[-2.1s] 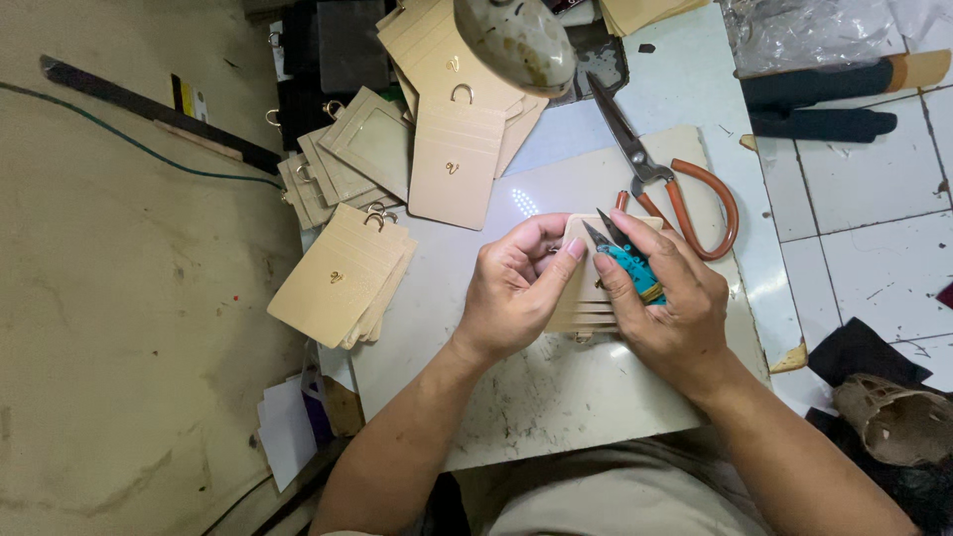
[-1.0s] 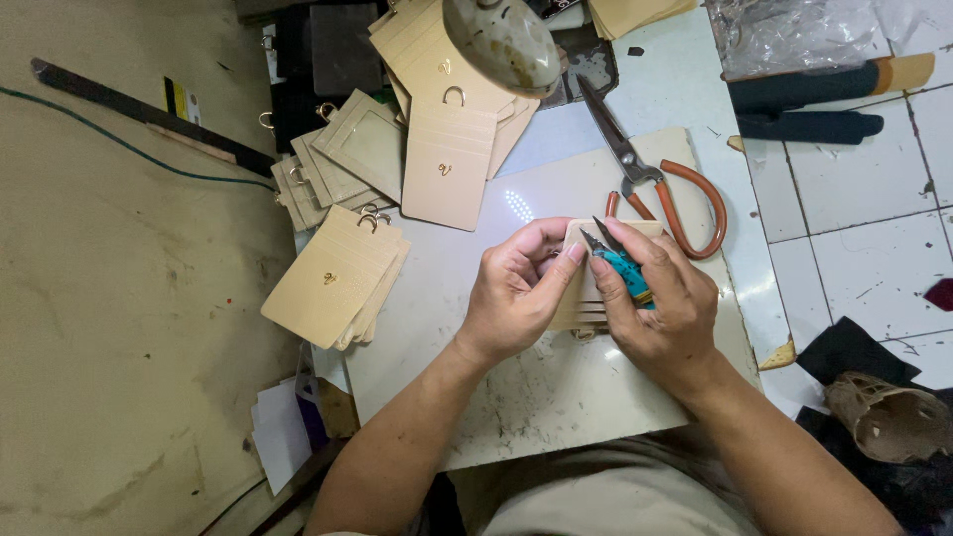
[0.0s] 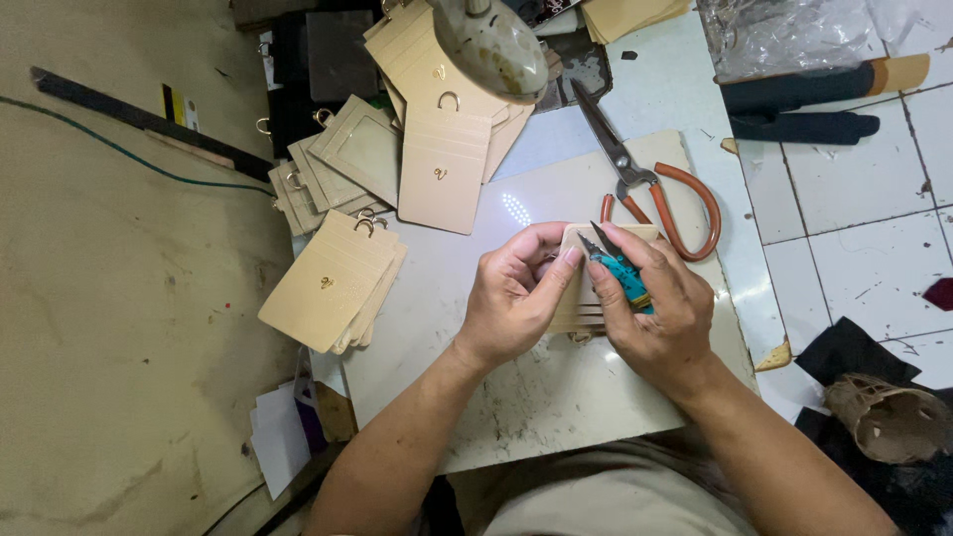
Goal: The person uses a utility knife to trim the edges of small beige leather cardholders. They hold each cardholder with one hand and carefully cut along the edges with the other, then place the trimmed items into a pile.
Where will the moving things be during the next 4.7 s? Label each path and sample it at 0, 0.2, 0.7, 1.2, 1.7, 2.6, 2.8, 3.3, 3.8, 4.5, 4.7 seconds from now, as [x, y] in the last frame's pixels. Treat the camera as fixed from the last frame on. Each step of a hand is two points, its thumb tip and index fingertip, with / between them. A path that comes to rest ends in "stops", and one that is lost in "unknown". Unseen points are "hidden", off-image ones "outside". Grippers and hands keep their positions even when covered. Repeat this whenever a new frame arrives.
small stack of beige leather cardholders: [582, 283] [583, 284] [581, 284] [580, 282] [581, 279] [586, 281] [581, 279] [580, 279] [553, 286] [562, 271] [530, 226]
teal thread snips: [618, 272] [617, 271] [614, 271] [615, 271] [617, 270] [626, 264] [615, 269] [629, 266] [607, 273] [628, 213] [685, 185]
left hand: [579, 250]/[591, 230] [580, 251]/[590, 231] [577, 248]/[590, 230] [577, 248]/[591, 229] [575, 247]/[584, 226] [578, 247]/[586, 229] [576, 248]/[584, 225] [569, 243]/[580, 224] [554, 242]/[565, 219] [548, 241]/[547, 218] [505, 201]/[491, 208]
right hand: [591, 261]/[603, 222] [592, 258]/[604, 218] [588, 261]/[597, 222] [588, 260]/[600, 220] [593, 258]/[605, 219] [596, 251]/[612, 213] [591, 258]/[604, 224] [602, 252]/[620, 218] [579, 261]/[591, 221] [575, 228]/[588, 230] [626, 179]/[637, 164]

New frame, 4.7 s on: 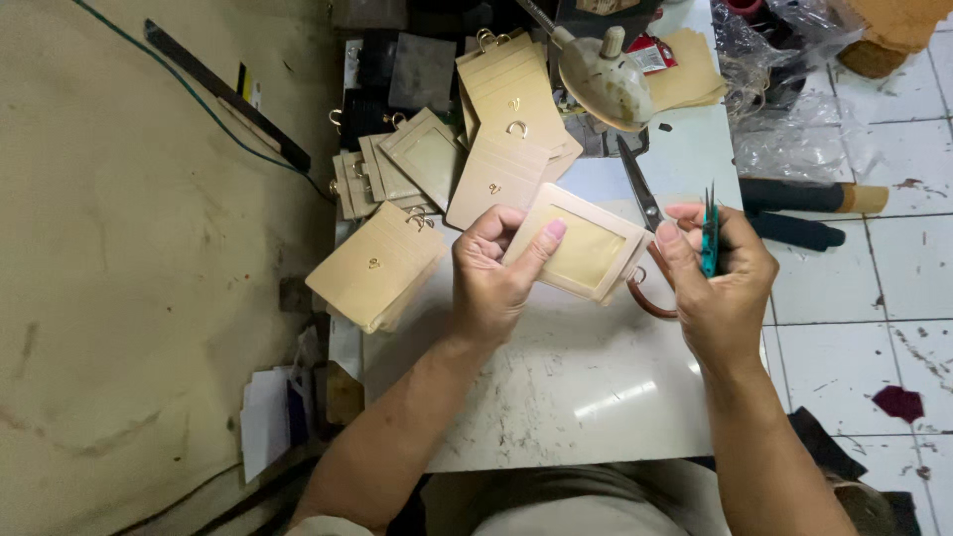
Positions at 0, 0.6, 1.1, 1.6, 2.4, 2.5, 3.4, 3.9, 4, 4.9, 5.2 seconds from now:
small stack of beige leather cardholders: [578, 247] [555, 246] [546, 251] [548, 247] [555, 246] [554, 240] [556, 251] [531, 237] [523, 225] stops
teal thread snips: [710, 238] [665, 263] [654, 272] [659, 271] [694, 265] [693, 265] [648, 263] [890, 374] outside [656, 275] [641, 273]
left hand: [561, 222]/[546, 227] [569, 241]/[559, 218] [560, 250]/[539, 215] [567, 245]/[546, 211] [579, 249]/[569, 227] [579, 243]/[569, 220] [593, 255]/[585, 238] [555, 233]/[554, 240] [553, 218]/[559, 234] [544, 217]/[502, 169] [548, 219]/[510, 171]
right hand: [662, 225]/[672, 215] [641, 263]/[673, 220] [633, 264]/[661, 226] [639, 264]/[667, 230] [676, 271]/[705, 237] [676, 269]/[706, 234] [626, 249]/[621, 253] [826, 389]/[794, 390] [867, 378]/[841, 386] [614, 287]/[641, 239] [612, 267]/[617, 239]

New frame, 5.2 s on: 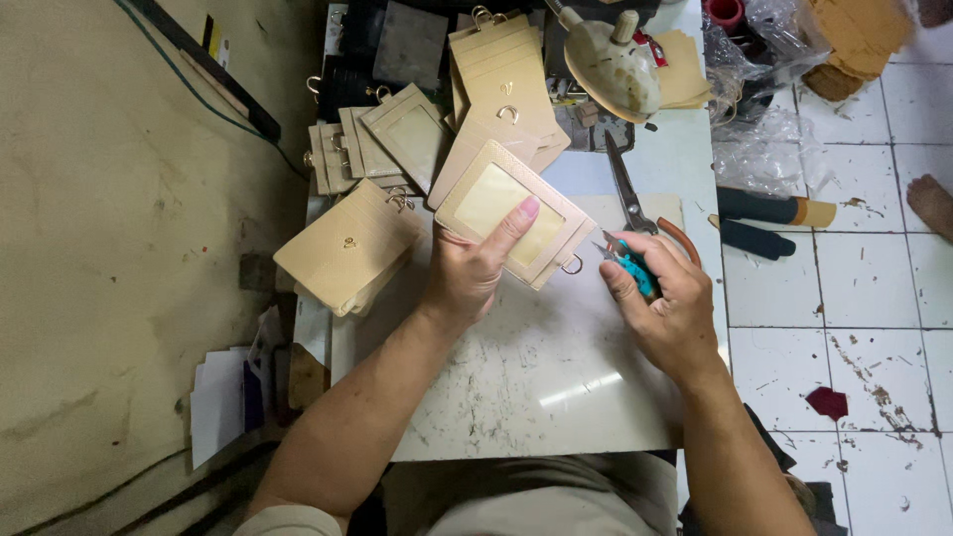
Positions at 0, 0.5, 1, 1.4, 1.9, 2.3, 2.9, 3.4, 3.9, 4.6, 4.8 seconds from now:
small stack of beige leather cardholders: [512, 213] [517, 217] [524, 221] [525, 222] [559, 260] [563, 260] [554, 260] [571, 255] [577, 273] [585, 299] [584, 295]
teal thread snips: [630, 266] [627, 259] [640, 265] [634, 268] [659, 254] [643, 247] [673, 242] [741, 267] [645, 274] [621, 253] [617, 252]
left hand: [541, 205]/[506, 152] [544, 209]/[518, 166] [550, 217]/[531, 181] [551, 221]/[535, 187] [589, 274]/[588, 253] [590, 255]/[588, 255] [576, 259]/[574, 261] [579, 248]/[597, 248] [579, 260]/[607, 234] [590, 331]/[599, 231] [602, 331]/[585, 233]
right hand: [603, 259]/[608, 231] [602, 252]/[608, 226] [612, 256]/[622, 230] [607, 259]/[616, 235] [601, 255]/[623, 210] [611, 220]/[607, 227] [644, 217]/[638, 224] [711, 254]/[693, 277] [609, 262]/[600, 262] [601, 245]/[611, 260] [600, 243]/[614, 263]

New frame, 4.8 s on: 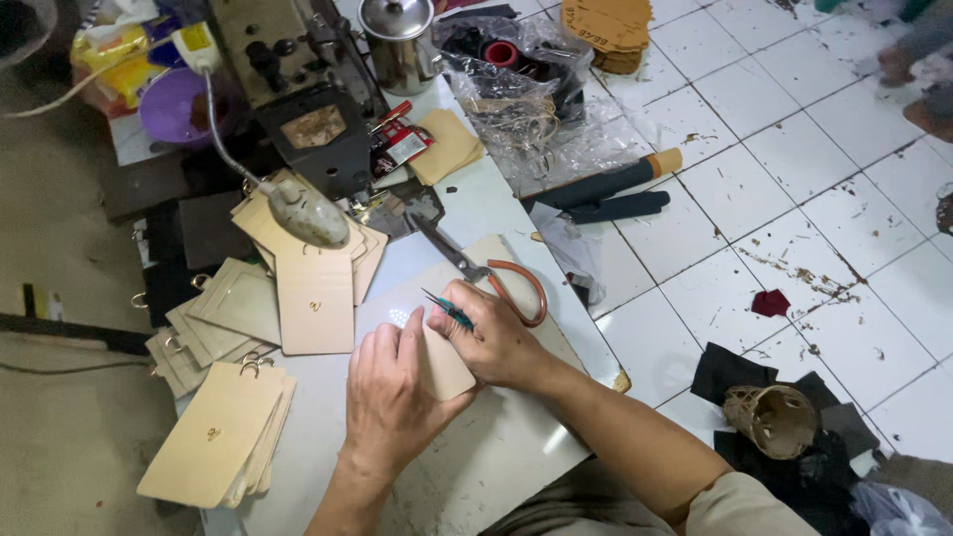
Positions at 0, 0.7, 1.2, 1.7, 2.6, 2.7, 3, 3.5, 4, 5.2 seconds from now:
small stack of beige leather cardholders: [445, 362] [414, 358] [412, 363] [418, 361] [326, 339] [330, 339] [373, 333] [378, 334] [389, 343] [386, 350]
teal thread snips: [453, 313] [450, 317] [447, 316] [450, 308] [425, 315] [402, 360] [415, 371] stops
left hand: [481, 381]/[420, 311] [392, 331]/[393, 314] [360, 317]/[359, 326] [324, 315]/[334, 327] [324, 326]/[312, 341] [327, 328]/[314, 357] [377, 326]/[368, 331] [390, 344]/[371, 325] [399, 340]/[368, 304] [403, 360]/[364, 308]
right hand: [432, 314]/[457, 322] [426, 321]/[456, 331] [425, 319]/[460, 332] [432, 307]/[458, 325] [418, 330]/[422, 302] [404, 374]/[413, 346] [412, 345]/[401, 331] [387, 359]/[409, 365] [390, 396]/[413, 367] [399, 407]/[396, 369]

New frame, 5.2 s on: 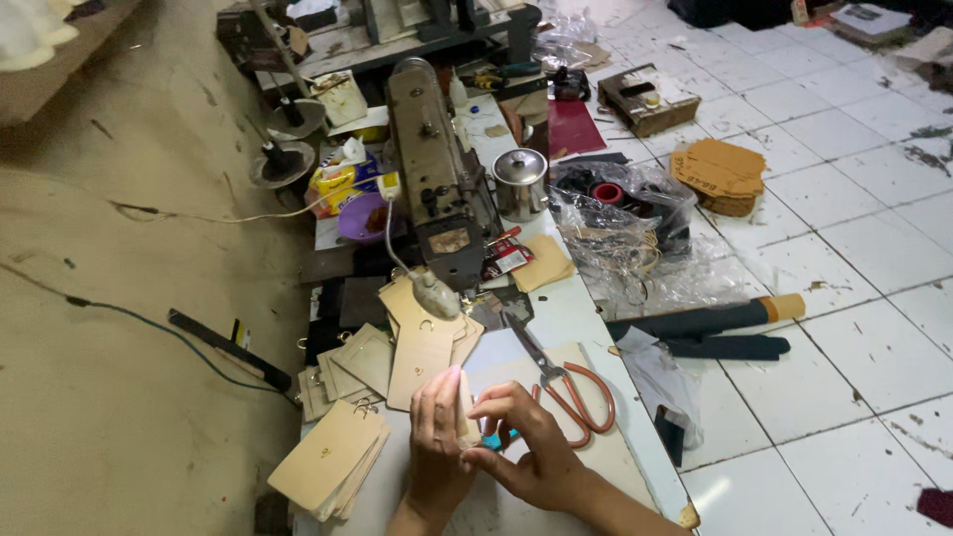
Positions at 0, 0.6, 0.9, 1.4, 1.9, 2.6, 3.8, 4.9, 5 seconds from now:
left hand: [478, 421]/[456, 373] [467, 436]/[448, 372] [483, 428]/[459, 374] [479, 431]/[473, 372] [488, 408]/[443, 356] [488, 410]/[425, 359] [491, 390]/[448, 363] stops
right hand: [467, 455]/[471, 422] [479, 424]/[486, 424] [479, 432]/[478, 436] [490, 418]/[495, 426] [487, 422]/[497, 423] [495, 419]/[492, 430] [528, 359]/[513, 375] [581, 273]/[572, 242] [580, 270]/[565, 255]

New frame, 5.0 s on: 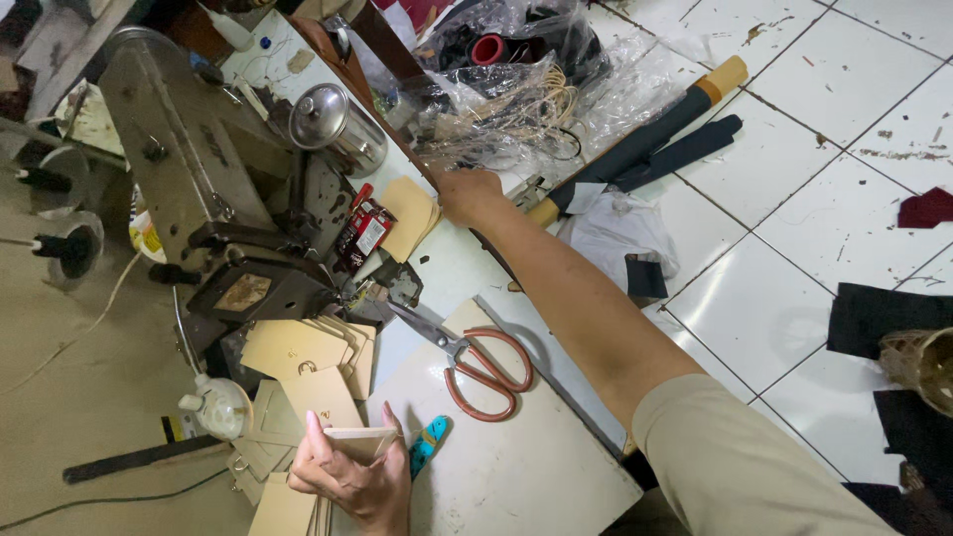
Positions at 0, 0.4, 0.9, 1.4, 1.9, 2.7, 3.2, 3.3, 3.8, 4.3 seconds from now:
small stack of beige leather cardholders: [359, 441] [356, 436] [356, 427] [381, 427] [353, 452] [366, 451] [283, 487] [297, 490] [412, 451] [423, 464]
teal thread snips: [426, 444] [426, 444] [426, 444] [426, 444] [426, 444] [426, 444] [426, 444] [406, 448] [405, 338] [414, 406]
left hand: [384, 406]/[309, 418] [379, 407]/[301, 417] [389, 433]/[285, 419] [392, 437]/[309, 411] [354, 446]/[275, 437] [346, 435]/[304, 418] [298, 486]/[251, 454] [307, 490]/[304, 462] [360, 422]/[380, 424] [377, 431]/[382, 425]
right hand: [452, 195]/[432, 182] [425, 207]/[426, 195] [407, 420]/[412, 425] [356, 367]/[385, 389] [394, 442]/[401, 446] [390, 456]/[405, 469] [397, 451]/[377, 434] [411, 461]/[393, 443] [415, 334]/[407, 331] [390, 424]/[427, 419]

